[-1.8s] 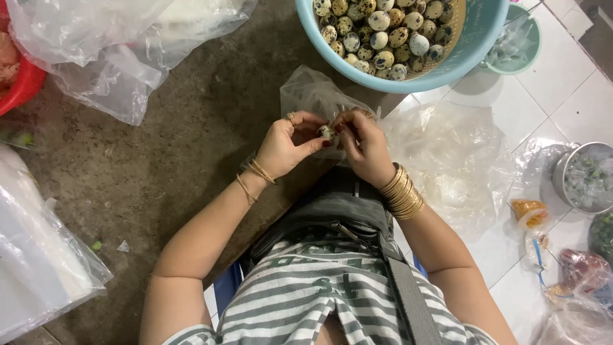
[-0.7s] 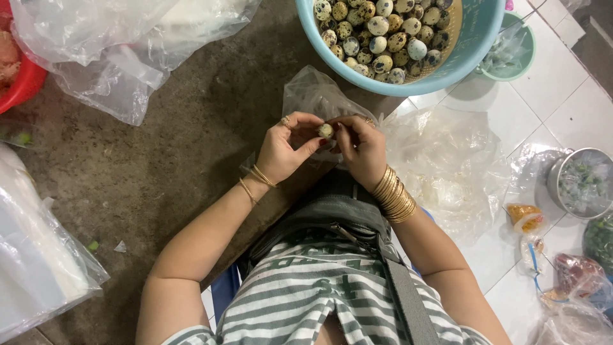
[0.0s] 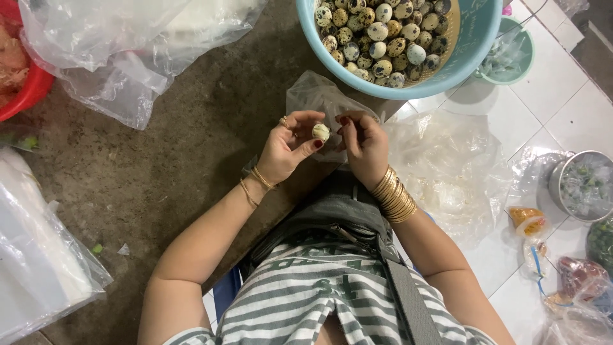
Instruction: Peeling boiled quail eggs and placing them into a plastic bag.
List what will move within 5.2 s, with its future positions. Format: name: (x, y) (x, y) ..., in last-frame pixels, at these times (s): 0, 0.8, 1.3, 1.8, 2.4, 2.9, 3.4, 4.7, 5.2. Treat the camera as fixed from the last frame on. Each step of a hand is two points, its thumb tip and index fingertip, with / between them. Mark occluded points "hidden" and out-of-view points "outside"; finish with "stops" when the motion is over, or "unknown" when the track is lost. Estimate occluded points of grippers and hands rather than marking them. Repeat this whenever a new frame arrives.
quail egg: (321, 132) (324, 133) (322, 136) (316, 130) (313, 131) (314, 130) (308, 119) (338, 61) (338, 61)
quail egg: hidden hidden hidden hidden hidden hidden hidden (396, 15) (244, 101)
left hand: (324, 140)/(322, 117) (327, 143)/(321, 113) (322, 141)/(325, 119) (325, 140)/(315, 121) (322, 138)/(314, 110) (316, 132)/(310, 107) (309, 126)/(299, 100) (391, 19)/(402, 15) (247, 109)/(248, 94)
right hand: (346, 122)/(341, 122) (343, 124)/(336, 127) (345, 116)/(345, 116) (328, 130)/(324, 126) (334, 133)/(330, 134) (352, 119)/(345, 120) (356, 117)/(349, 114) (335, 124)/(334, 113) (333, 124)/(331, 117)

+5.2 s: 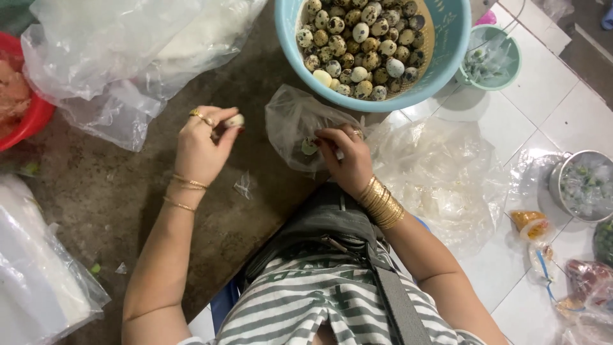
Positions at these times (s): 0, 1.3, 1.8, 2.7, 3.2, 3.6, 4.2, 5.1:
quail egg: (234, 121) (308, 145) (306, 141) (303, 141) (305, 143) (305, 142) (309, 151) (306, 142)
left hand: (237, 128)/(237, 114) (310, 155)/(308, 134) (306, 150)/(306, 134) (311, 153)/(306, 133) (312, 154)/(308, 131) (307, 152)/(303, 123) (312, 163)/(308, 118) (312, 153)/(304, 132)
right hand: (320, 139)/(317, 133) (324, 133)/(326, 132) (318, 137)/(308, 134) (317, 138)/(313, 137) (322, 138)/(318, 141) (317, 129)/(322, 132) (325, 122)/(319, 124) (322, 133)/(313, 130)

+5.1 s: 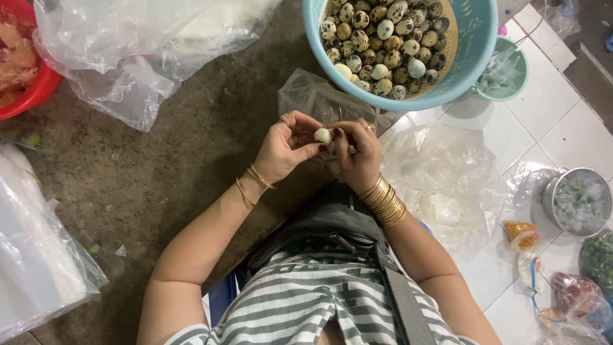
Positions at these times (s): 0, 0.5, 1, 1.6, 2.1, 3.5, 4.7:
quail egg: (323, 136) (321, 145) (321, 144) (319, 145) (318, 131) (328, 100) (363, 72)
left hand: (329, 147)/(322, 126) (325, 154)/(326, 118) (328, 154)/(320, 107) (325, 153)/(325, 112) (317, 127)/(319, 119) (333, 99)/(326, 80) (273, 106)/(272, 88)
right hand: (340, 129)/(331, 125) (340, 116)/(339, 125) (331, 136)/(324, 133) (342, 121)/(335, 123) (325, 136)/(325, 122) (324, 133)/(321, 119) (323, 153)/(333, 152)

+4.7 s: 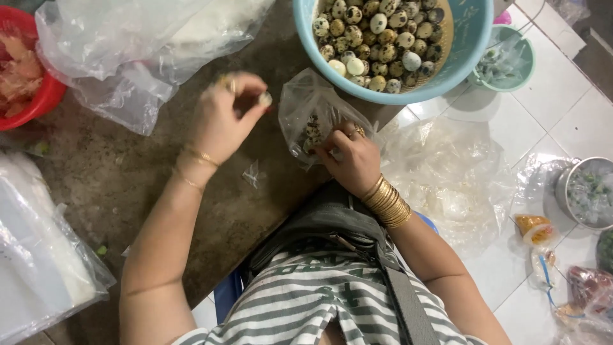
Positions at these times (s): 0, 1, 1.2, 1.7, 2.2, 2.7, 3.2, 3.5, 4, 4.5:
quail egg: (264, 99) (318, 140) (315, 134) (317, 134) (308, 132) (310, 135) (304, 129) (311, 130) (314, 128) (308, 133)
left hand: (266, 105)/(264, 87) (316, 145)/(317, 126) (315, 142)/(313, 125) (315, 140)/(314, 126) (309, 138)/(304, 126) (311, 140)/(308, 130) (307, 140)/(305, 118) (313, 140)/(306, 108) (315, 142)/(307, 109) (309, 136)/(306, 117)
right hand: (319, 150)/(329, 149) (339, 124)/(335, 125) (333, 123)/(336, 128) (327, 129)/(318, 125) (326, 126)/(317, 119) (325, 130)/(314, 126) (327, 117)/(320, 111) (321, 131)/(314, 120) (339, 125)/(327, 124) (316, 135)/(314, 122)

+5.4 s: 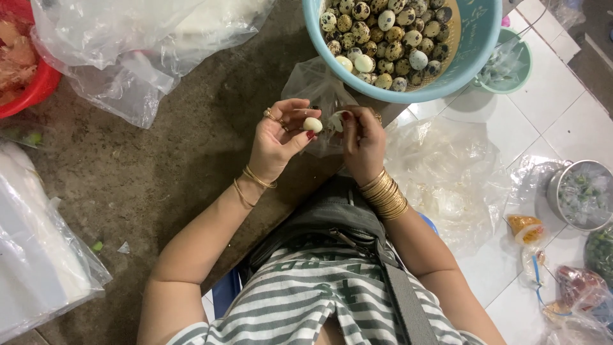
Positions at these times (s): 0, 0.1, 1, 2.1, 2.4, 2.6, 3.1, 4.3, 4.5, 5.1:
quail egg: (312, 125) (316, 118) (348, 48) stops
left hand: (314, 133)/(306, 104) (319, 126)/(310, 95) (363, 32)/(366, 26) (329, 138)/(329, 123) (331, 144)/(331, 127) (331, 145)/(329, 124) (330, 141)/(329, 127) (332, 138)/(318, 124) (330, 135)/(315, 118) (329, 143)/(322, 125)
right hand: (349, 111)/(343, 110) (336, 120)/(332, 110) (349, 134)/(346, 121) (341, 128)/(336, 125) (345, 126)/(341, 128) (348, 115)/(347, 117) (337, 125)/(328, 121) (334, 129)/(325, 120) (335, 129)/(328, 120) (335, 131)/(335, 129)

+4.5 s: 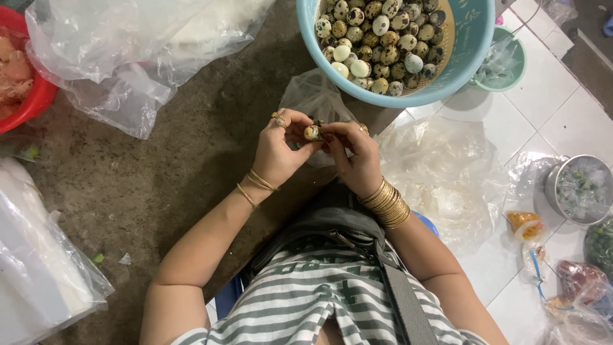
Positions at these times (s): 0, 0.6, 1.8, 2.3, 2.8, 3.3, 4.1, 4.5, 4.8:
quail egg: (312, 132) (315, 139) (320, 135) (326, 137) (323, 140) (324, 139) (314, 129) (318, 127) (322, 130)
left hand: (325, 140)/(309, 124) (323, 148)/(316, 130) (326, 145)/(317, 110) (327, 148)/(323, 115) (331, 151)/(324, 112) (327, 156)/(323, 120) (316, 132)/(316, 119) (314, 128)/(313, 117) (314, 127)/(316, 116)
right hand: (329, 135)/(322, 126) (330, 136)/(329, 135) (335, 133)/(328, 128) (345, 126)/(335, 128) (349, 123)/(339, 126) (354, 117)/(345, 119) (322, 136)/(331, 113) (334, 129)/(326, 120) (338, 125)/(330, 122)

